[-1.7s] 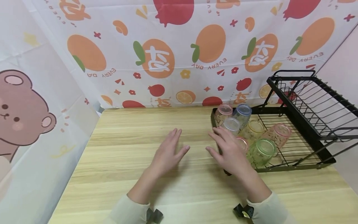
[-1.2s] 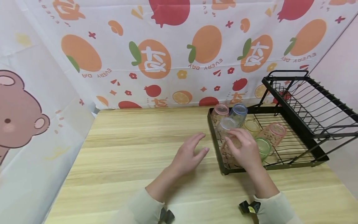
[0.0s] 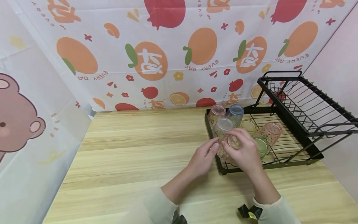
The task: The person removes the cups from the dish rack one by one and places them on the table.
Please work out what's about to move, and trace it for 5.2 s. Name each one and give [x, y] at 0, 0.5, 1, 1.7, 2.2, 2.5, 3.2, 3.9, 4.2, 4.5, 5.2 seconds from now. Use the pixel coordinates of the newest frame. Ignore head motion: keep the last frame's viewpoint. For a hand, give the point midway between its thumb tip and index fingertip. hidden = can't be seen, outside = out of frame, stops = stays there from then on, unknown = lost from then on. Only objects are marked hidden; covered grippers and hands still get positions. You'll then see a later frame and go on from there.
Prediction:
pink translucent cup: [228, 149] [223, 154] [219, 157] [216, 163] [208, 170] [199, 161] [191, 151] [181, 157] [180, 155] [181, 156] [174, 155]
left hand: [210, 140] [207, 139] [207, 143] [207, 146] [203, 146] [187, 142] [172, 136] [167, 144] [171, 148] [173, 157] [160, 151]
right hand: [216, 139] [205, 147] [201, 151] [200, 156] [192, 163] [187, 153] [195, 133] [183, 138] [180, 142] [180, 143] [174, 147]

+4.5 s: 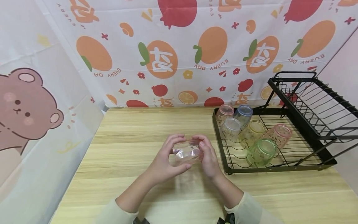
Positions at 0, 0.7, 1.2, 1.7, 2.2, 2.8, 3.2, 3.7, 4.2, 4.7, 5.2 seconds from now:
pink translucent cup: [187, 152] [180, 150] [150, 140] [134, 130] [131, 125] stops
green translucent cup: [262, 152] [262, 152] [262, 152] [262, 152] [259, 153] [257, 152] [258, 152] [257, 153] [251, 151] [241, 149] [214, 161]
left hand: [179, 153] [167, 146] [148, 136] [132, 127] [129, 120] [129, 119] [129, 119] [129, 119] [137, 118] [165, 132] [179, 144]
right hand: [187, 140] [181, 143] [193, 146] [222, 142] [250, 140] [246, 141] [246, 141] [246, 141] [240, 140] [228, 139] [198, 152]

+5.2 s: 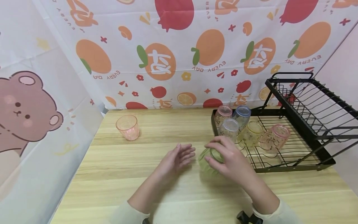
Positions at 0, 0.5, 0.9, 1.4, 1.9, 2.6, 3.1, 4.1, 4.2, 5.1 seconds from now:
green translucent cup: [210, 161] [196, 171] [198, 169] [199, 157] [197, 155] [192, 162] [176, 153] [158, 126] [158, 125] [151, 125]
left hand: [177, 145] [183, 155] [185, 158] [181, 156] [180, 153] [180, 148] [173, 148] [158, 121] [158, 120] [151, 121]
right hand: [196, 153] [178, 164] [181, 160] [190, 153] [190, 156] [191, 153] [191, 154] [226, 126] [233, 124] [237, 126]

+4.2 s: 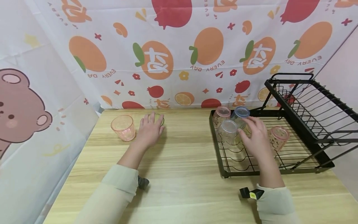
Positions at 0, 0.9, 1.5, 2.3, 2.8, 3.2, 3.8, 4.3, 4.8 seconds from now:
green translucent cup: [154, 126] [147, 126] [144, 126] [141, 126] stops
yellow translucent cup: [248, 134] [249, 134] [249, 134] [251, 132] [250, 132] [224, 142] [198, 159] [198, 156] [197, 150]
left hand: [154, 121] [147, 121] unknown
right hand: [231, 125] [235, 128] [236, 128] [238, 125] [234, 125] [210, 136] [186, 156] [188, 152] [190, 149]

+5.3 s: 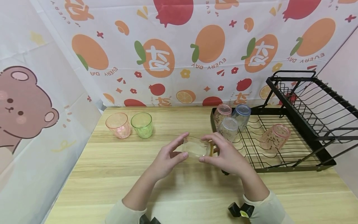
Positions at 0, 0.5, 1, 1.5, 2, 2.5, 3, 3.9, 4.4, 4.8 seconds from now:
yellow translucent cup: [197, 148] [195, 153] [181, 151] [175, 142] [169, 126] [167, 124] stops
pink translucent cup: [275, 136] [275, 136] [275, 136] [275, 136] [277, 138] [276, 137] [275, 137] [255, 139] [222, 146] [203, 152]
left hand: [179, 144] [181, 143] [181, 148] [176, 140] [170, 123] [168, 120] [167, 119] [178, 130] [183, 143] [186, 150]
right hand: [190, 149] [190, 155] [203, 143] [244, 123] [266, 122] [267, 125] [267, 125] [249, 125] [218, 133] [203, 143]

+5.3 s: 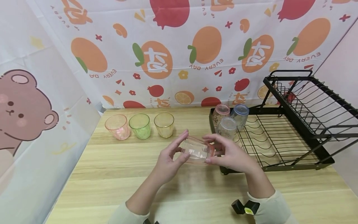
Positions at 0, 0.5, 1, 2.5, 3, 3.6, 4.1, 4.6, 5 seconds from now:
pink translucent cup: [197, 150] [196, 154] [194, 161] [191, 125] stops
clear colorless cup: [227, 128] [227, 128] [227, 128] [226, 129] [227, 129] [229, 129] [218, 132] [200, 151] [199, 152]
left hand: [180, 144] [183, 151] [191, 154] [192, 123] [193, 121] [173, 133] [179, 145] [182, 151] [184, 153]
right hand: [194, 150] [195, 150] [195, 146] [214, 128] [213, 131] [218, 127] [216, 131] [200, 146] [199, 144]

